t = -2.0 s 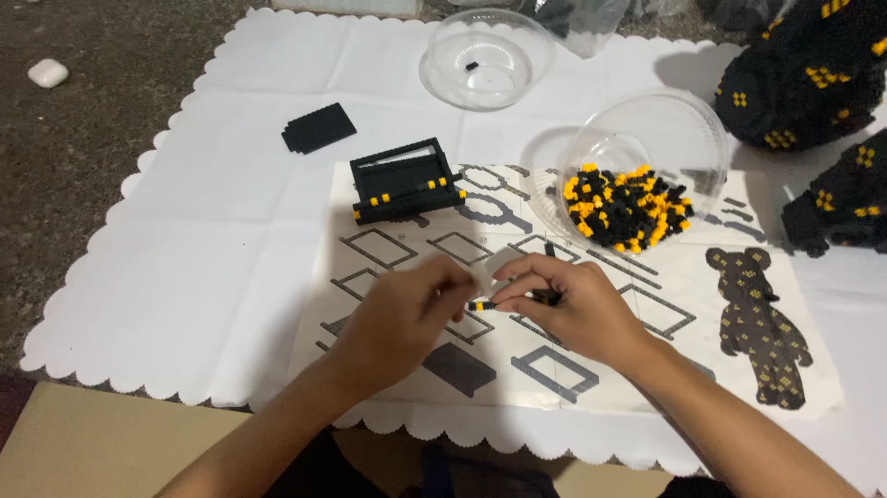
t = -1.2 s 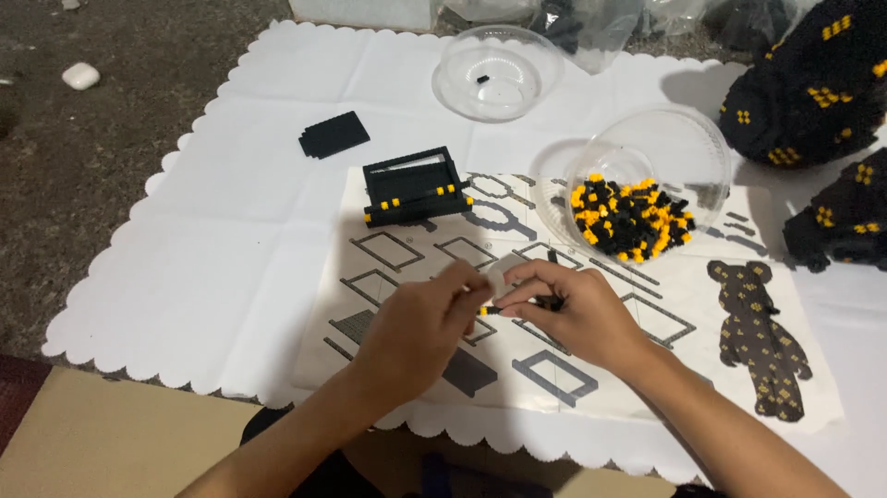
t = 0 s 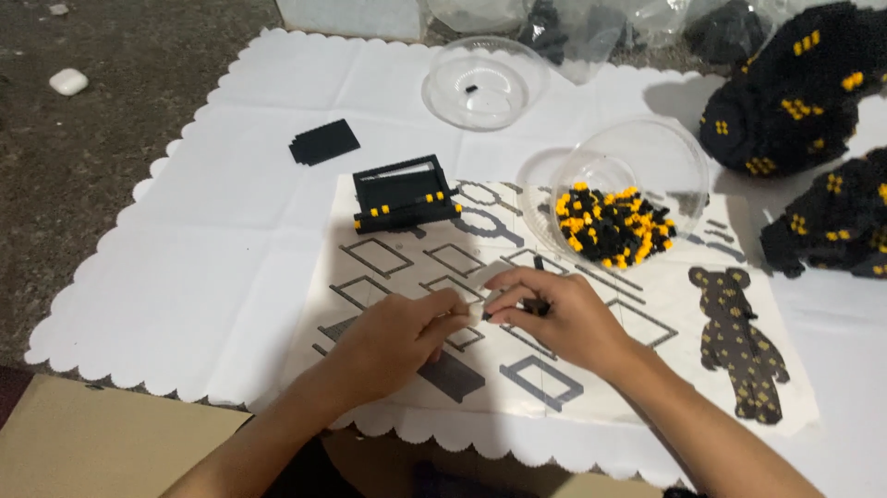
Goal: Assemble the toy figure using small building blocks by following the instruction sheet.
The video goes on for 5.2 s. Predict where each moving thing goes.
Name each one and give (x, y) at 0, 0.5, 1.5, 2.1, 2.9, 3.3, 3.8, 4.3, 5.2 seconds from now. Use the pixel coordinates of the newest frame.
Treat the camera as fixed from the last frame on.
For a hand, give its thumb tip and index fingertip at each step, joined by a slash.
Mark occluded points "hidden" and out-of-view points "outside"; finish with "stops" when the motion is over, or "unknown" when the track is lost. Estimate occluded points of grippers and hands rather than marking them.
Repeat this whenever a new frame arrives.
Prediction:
small white plastic hammer: (474, 311) (481, 294) (482, 292) (466, 299) hidden hidden (378, 247) stops
left hand: (458, 313)/(461, 328) (477, 293)/(480, 313) (474, 289)/(476, 308) (455, 294)/(459, 313) (404, 271)/(406, 267) (356, 275)/(374, 290) (399, 147)/(405, 145) (404, 147)/(413, 147) (406, 150)/(415, 150)
right hand: (498, 323)/(485, 294) (498, 325)/(484, 295) (489, 333)/(485, 273) (492, 329)/(484, 280) (516, 286)/(509, 253) (711, 151)/(711, 155) (709, 154)/(710, 159) (679, 169)/(683, 172) (662, 215)/(657, 200)

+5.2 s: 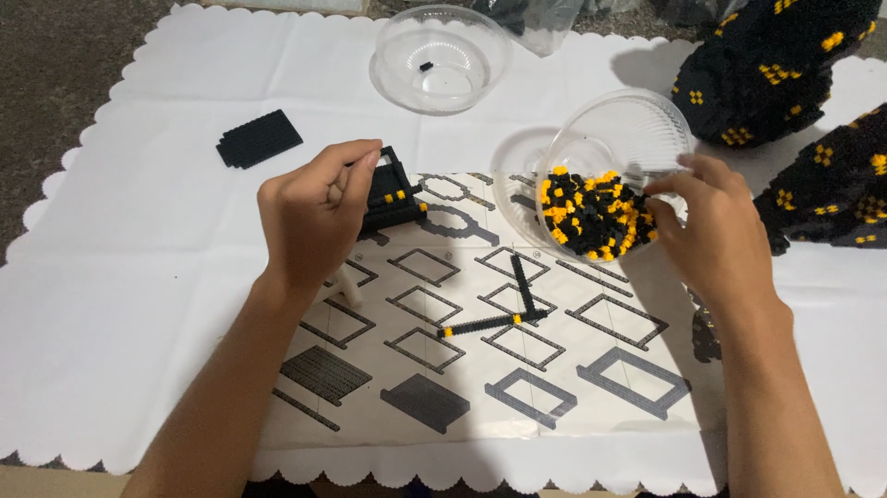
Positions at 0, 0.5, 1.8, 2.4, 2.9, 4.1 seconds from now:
tiny black building block: hidden hidden hidden (689, 143) (674, 146) (469, 284)
left hand: (364, 153)/(375, 153) (366, 152)/(377, 149) (381, 159)/(393, 158) (380, 157)/(391, 153) (374, 161)/(388, 161) (464, 294)/(461, 287)
right hand: (657, 205)/(650, 188) (662, 194)/(661, 192) (632, 206)/(632, 193) (701, 147)/(704, 145) (679, 147)/(686, 150) (476, 292)/(481, 240)

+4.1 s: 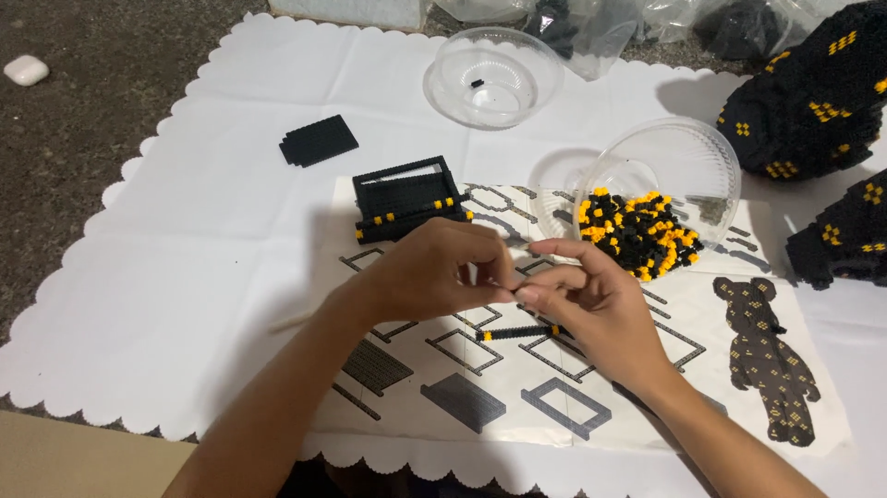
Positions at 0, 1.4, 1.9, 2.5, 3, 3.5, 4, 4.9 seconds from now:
L-shaped black and yellow block assembly: (538, 331) (576, 288) (576, 283) (583, 289) stops
tiny black building block: (514, 290) (516, 248) (530, 250) hidden hidden hidden hidden hidden
left hand: (509, 300)/(507, 292) (511, 251)/(518, 240) (524, 250)/(532, 245) (518, 256)/(525, 241) (516, 258)/(523, 244) (516, 256)/(522, 243) (519, 260)/(523, 248) (522, 261)/(523, 250)
right hand: (519, 299)/(527, 250) (551, 287)/(565, 260) (557, 279)/(571, 253) (556, 276)/(560, 253) stops

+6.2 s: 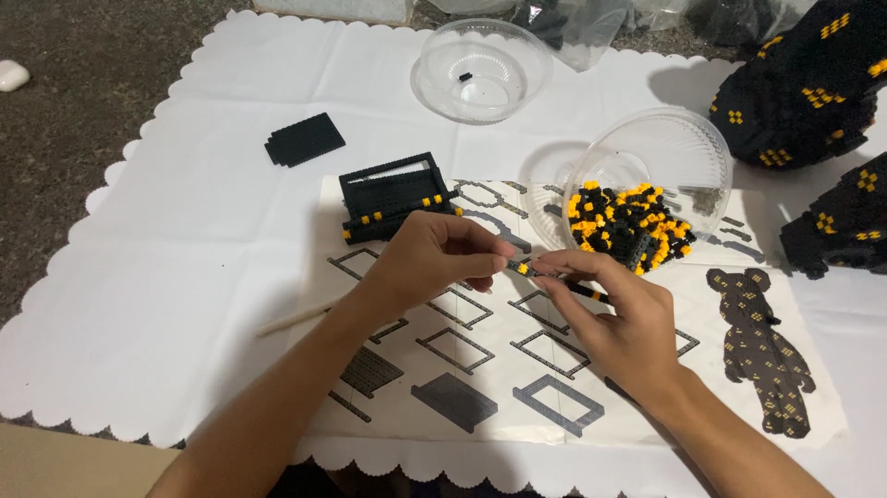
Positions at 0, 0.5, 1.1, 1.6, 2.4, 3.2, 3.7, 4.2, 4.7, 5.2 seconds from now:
small white plastic hammer: (308, 315) (308, 315) (308, 315) (308, 315) (356, 302) (431, 333) (446, 335) (448, 340) (457, 341) (429, 333)
L-shaped black and yellow block assembly: (571, 286) (573, 285) (573, 284) (555, 295) (499, 335) (502, 341) (494, 335) stops
left hand: (504, 268)/(509, 255) (505, 267)/(510, 254) (509, 272)/(511, 259) (459, 259)/(456, 249) (346, 321)/(349, 301) (407, 347)/(415, 361) (424, 348)/(425, 359) (417, 348)/(431, 350) (435, 354)/(434, 360) (406, 350)/(413, 350)
right hand: (544, 280)/(542, 259) (547, 280)/(546, 260) (547, 278)/(544, 259) (525, 294)/(517, 268) (476, 347)/(470, 326) (473, 353)/(471, 323) (500, 337)/(491, 308) (507, 334)/(488, 307) (503, 338)/(493, 313) (503, 340)/(494, 313)

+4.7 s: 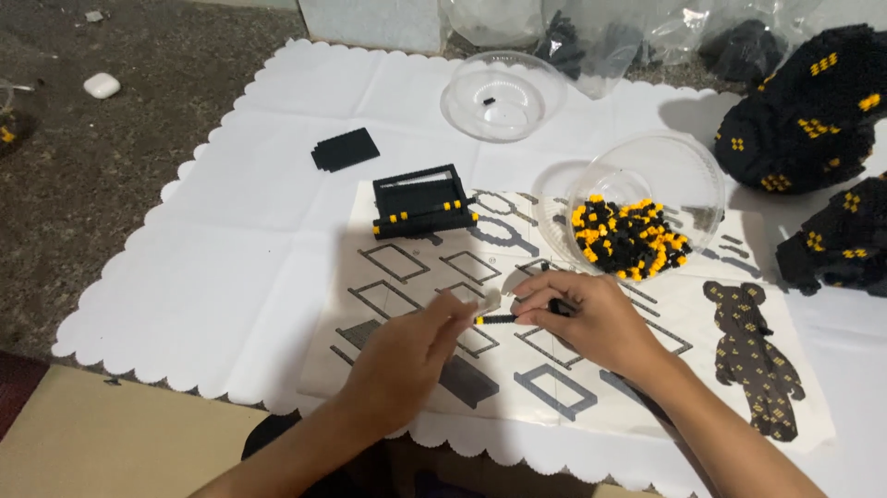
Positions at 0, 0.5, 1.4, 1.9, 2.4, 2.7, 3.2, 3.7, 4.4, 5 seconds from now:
small white plastic hammer: (484, 303) (460, 298) (485, 317) (475, 306) (480, 299) (483, 309) (465, 301) (466, 299) (386, 261) (348, 305)
L-shaped black and yellow block assembly: (513, 318) (514, 317) (511, 317) (512, 319) (514, 318) (513, 317) (515, 317) (514, 319) (509, 321) (561, 242)
left hand: (463, 321)/(461, 328) (438, 319)/(442, 320) (467, 331)/(470, 323) (455, 329)/(462, 317) (458, 318)/(470, 307) (460, 325)/(464, 324) (445, 319)/(447, 317) (447, 323)/(461, 302) (372, 278)/(377, 272) (547, 254)/(544, 236)
right hand: (522, 319)/(514, 297) (522, 320)/(515, 296) (521, 319)/(512, 296) (522, 320)/(514, 298) (524, 321)/(517, 299) (522, 319)/(515, 298) (525, 319)/(517, 296) (527, 319)/(519, 299) (519, 325)/(511, 309) (580, 250)/(597, 232)

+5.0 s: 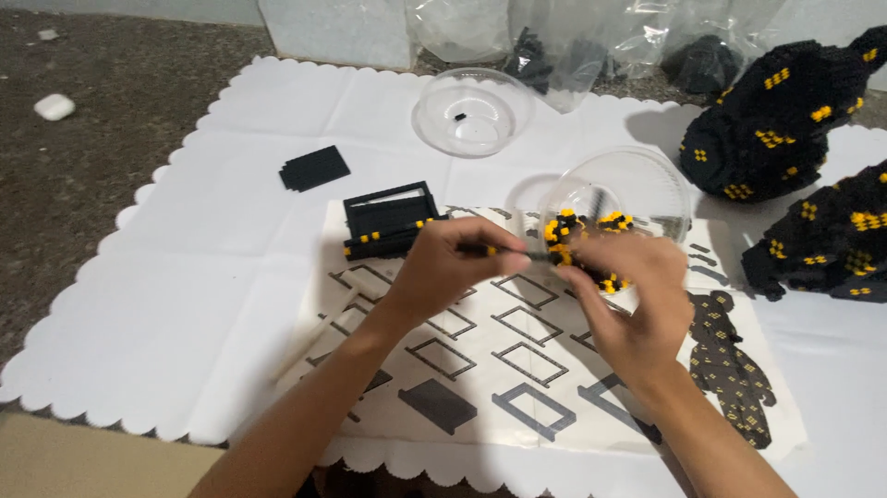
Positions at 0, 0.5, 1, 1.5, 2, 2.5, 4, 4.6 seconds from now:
L-shaped black and yellow block assembly: (538, 256) (537, 245) (536, 247) (536, 250) (552, 236) (545, 232) (495, 248) (494, 250)
left hand: (525, 269)/(522, 251) (512, 259)/(510, 240) (514, 263)/(513, 239) (513, 266)/(513, 242) (505, 254)/(506, 229) (490, 236)/(491, 222) (462, 204)/(454, 224) (465, 205)/(452, 227)
right hand: (557, 264)/(572, 246) (575, 261)/(578, 227) (574, 262)/(575, 232) (570, 257)/(562, 241) (591, 241)/(580, 231) (590, 246)/(582, 229) (624, 242)/(619, 218) (641, 231)/(641, 210)

